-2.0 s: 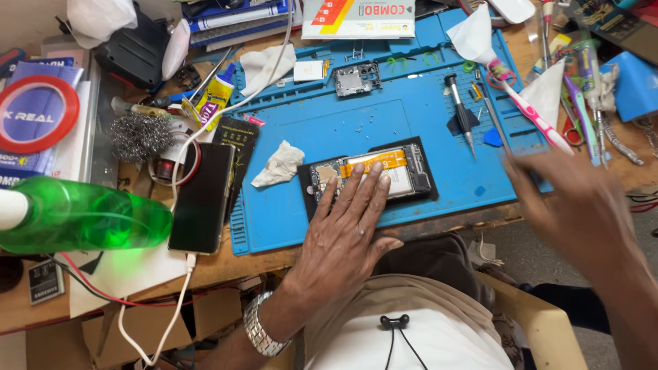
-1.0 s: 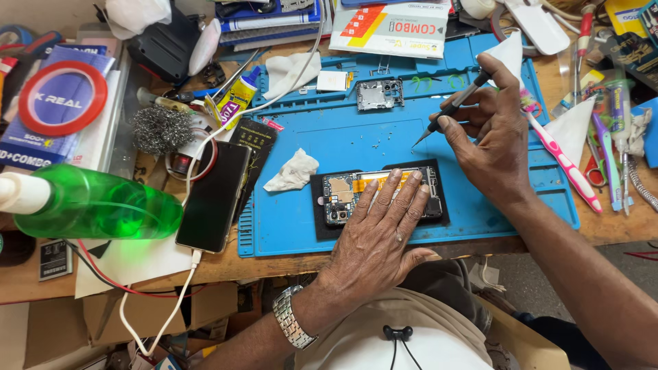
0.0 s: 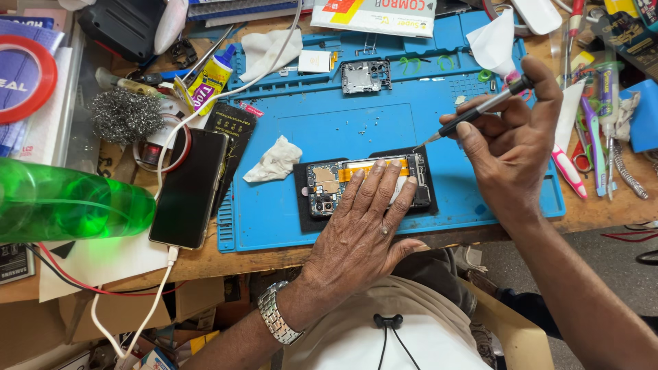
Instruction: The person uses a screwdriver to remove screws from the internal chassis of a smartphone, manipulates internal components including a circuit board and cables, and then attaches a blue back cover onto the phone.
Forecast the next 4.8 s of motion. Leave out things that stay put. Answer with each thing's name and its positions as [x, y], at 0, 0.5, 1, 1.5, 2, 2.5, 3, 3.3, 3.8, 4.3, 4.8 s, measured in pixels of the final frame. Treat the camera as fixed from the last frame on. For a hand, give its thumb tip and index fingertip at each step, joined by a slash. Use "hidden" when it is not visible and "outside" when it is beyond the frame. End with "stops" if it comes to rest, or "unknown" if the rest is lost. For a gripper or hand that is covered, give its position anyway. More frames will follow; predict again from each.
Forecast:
black and silver precision screwdriver: [471, 113] [468, 120] [471, 121] [460, 134] [439, 125] [427, 130] [427, 131] [442, 127] [433, 127] [407, 122] [384, 117]
left hand: [425, 249]/[408, 180] [426, 249]/[410, 179] [426, 251]/[410, 180] [425, 250]/[409, 179] [428, 249]/[413, 179] [428, 249]/[412, 177] [425, 247]/[409, 177] [423, 247]/[407, 179] [422, 246]/[410, 177] [435, 239]/[427, 168] [435, 248]/[424, 183]
right hand: [464, 124]/[524, 70] [458, 134]/[517, 82] [459, 134]/[518, 84] [447, 147]/[495, 103] [430, 129]/[444, 86] [423, 142]/[425, 105] [422, 141]/[422, 105] [418, 141]/[428, 95] [422, 144]/[425, 87] [435, 142]/[472, 72] [626, 173]/[601, 148]

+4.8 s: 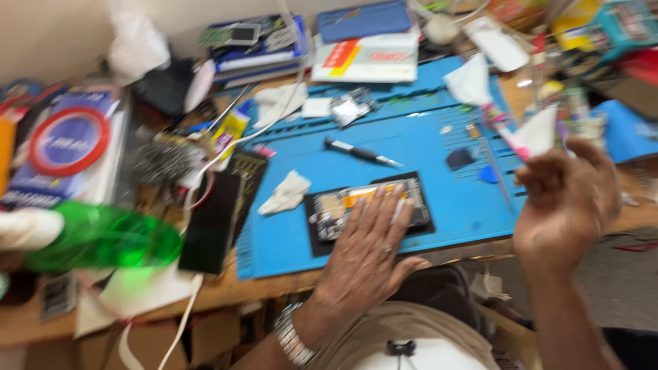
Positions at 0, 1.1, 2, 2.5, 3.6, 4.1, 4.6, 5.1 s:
black and silver precision screwdriver: [362, 153] [362, 153] [399, 110] [425, 147] [424, 152] [424, 153] [405, 149] [401, 148]
folded pale green banknote: hidden [438, 49] [428, 58] [420, 64] stops
right hand: [566, 173]/[547, 155] [445, 51]/[450, 44] [401, 108]/[401, 73] [412, 165]/[453, 110] [411, 171]/[441, 121] [412, 172]/[441, 124] [393, 161]/[405, 114] [393, 160]/[393, 123]

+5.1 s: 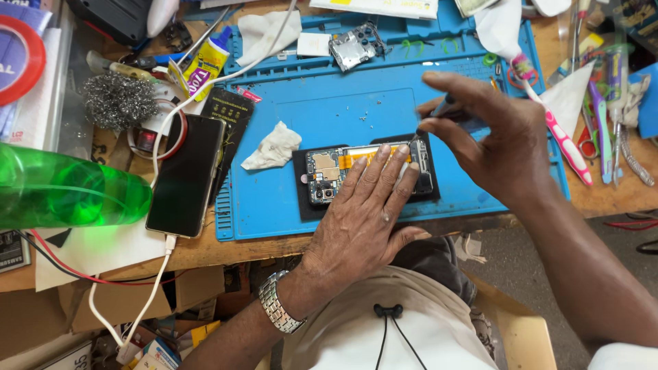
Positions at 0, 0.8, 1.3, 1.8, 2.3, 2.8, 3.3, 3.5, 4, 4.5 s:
black and silver precision screwdriver: [435, 112] [423, 62] [382, 61] [457, 77] [499, 143] [493, 145] [504, 150] [496, 151] [495, 153] [488, 150]
left hand: [425, 237]/[409, 167] [339, 218]/[300, 160] unknown
right hand: [417, 125]/[427, 79] [414, 75]/[446, 9] [367, 73]/[384, 8] [445, 91]/[513, 27] [490, 149]/[558, 112] [480, 150]/[545, 113] [488, 152]/[558, 121] [486, 155]/[555, 122] [481, 157]/[545, 124] [478, 156]/[545, 124]

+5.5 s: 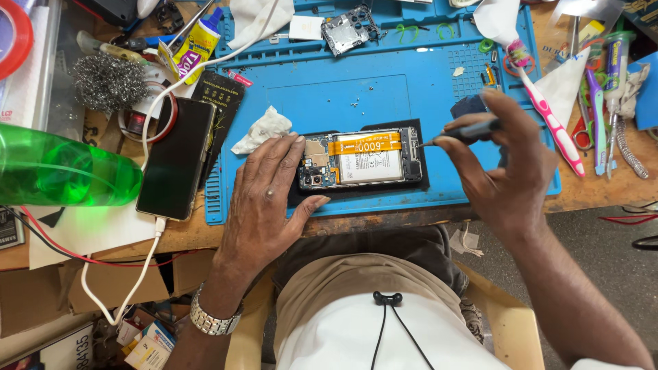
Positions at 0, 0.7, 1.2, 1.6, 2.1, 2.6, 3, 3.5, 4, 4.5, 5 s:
black and silver precision screwdriver: [463, 133] [439, 127] [455, 123] [438, 124] [446, 117] [455, 121] [469, 108] [396, 73] [438, 54] [460, 115] [472, 122]
black and silver motherboard cover plate: [350, 31] [350, 31] [350, 31] [350, 31] [350, 31] [350, 31] [350, 31] [350, 31] [350, 31] [350, 31] [342, 44]
left hand: [324, 201]/[298, 140] [319, 192]/[301, 141] [319, 191]/[301, 139] [319, 188]/[300, 137] [318, 187]/[299, 135] [315, 192]/[295, 139] [316, 196]/[295, 145] [315, 196]/[289, 142] [311, 195]/[290, 147] [309, 203]/[298, 168] [299, 207]/[278, 165]
right hand: [444, 138]/[488, 96] [436, 135]/[432, 91] [435, 131]/[454, 89] [433, 136]/[425, 92] [441, 131]/[444, 89] [439, 135]/[457, 86] [446, 112]/[487, 53] [394, 79]/[423, 29] [424, 63]/outside [454, 125]/[461, 79] [352, 61]/[339, 31]

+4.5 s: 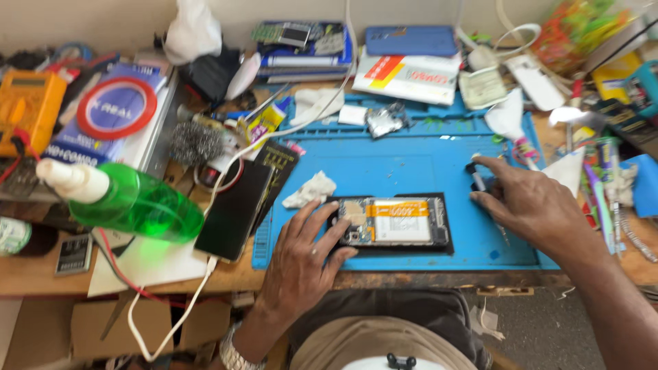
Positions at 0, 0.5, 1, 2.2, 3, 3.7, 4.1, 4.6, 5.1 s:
opened smartphone with exposed battery: [392, 222] [392, 222] [392, 222] [392, 222] [392, 222] [388, 216] [392, 215] [394, 205] [411, 208]
black and silver motherboard cover plate: [388, 119] [384, 129] [401, 135] [367, 211] [360, 215] [357, 217] [361, 215] [370, 195] [409, 193]
left hand: [353, 252]/[346, 220] [345, 253]/[332, 215] [369, 156]/[365, 130] [327, 232]/[331, 210] [327, 235]/[330, 210] [344, 239]/[336, 197] [330, 224]/[324, 191] [360, 221]/[363, 196] [386, 209]/[393, 187]
right hand: [478, 200]/[481, 164] [393, 142]/[385, 120] [411, 147]/[400, 135] [376, 238]/[366, 188] [366, 245]/[357, 196] [369, 241]/[356, 199] [375, 244]/[353, 197] [374, 227]/[371, 178] [438, 187]/[435, 167]

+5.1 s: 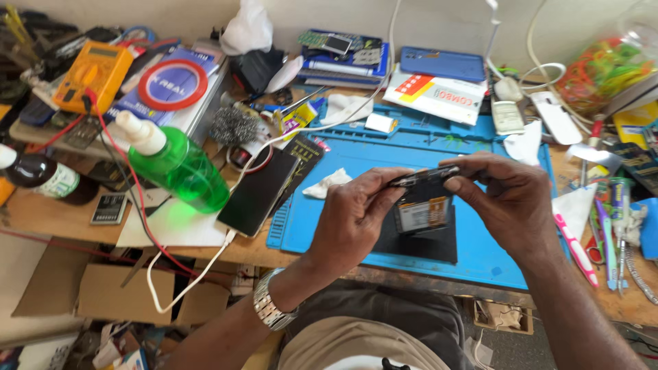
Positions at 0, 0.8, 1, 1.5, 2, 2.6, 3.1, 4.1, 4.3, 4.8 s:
black and silver precision screwdriver: [504, 201] [504, 201] [504, 201] [504, 201] [504, 201] [504, 201] [504, 201] [527, 204] [517, 183] [467, 153]
opened smartphone with exposed battery: [423, 202] [428, 205] [429, 202] [434, 207] [432, 220] [415, 217] [415, 219] [417, 211] stops
black and silver motherboard cover plate: [423, 187] [433, 194] [435, 189] [424, 189] [397, 199] [382, 211] [386, 214] [385, 204] stops
left hand: [400, 191]/[410, 173] [412, 201]/[420, 181] [413, 193]/[422, 175] [427, 181]/[425, 170] [395, 193]/[397, 187] [386, 205]/[382, 188] [386, 226]/[385, 198] [375, 267]/[386, 220] [377, 272]/[386, 221] [377, 278]/[389, 231]
right hand: [450, 185]/[450, 166] [456, 192]/[457, 181] [459, 192]/[461, 174] [443, 195]/[443, 177] [414, 193]/[413, 186] [421, 193]/[414, 174] [425, 252]/[422, 204] [534, 227]/[536, 194] [537, 197]/[538, 169] [451, 162]/[461, 138]

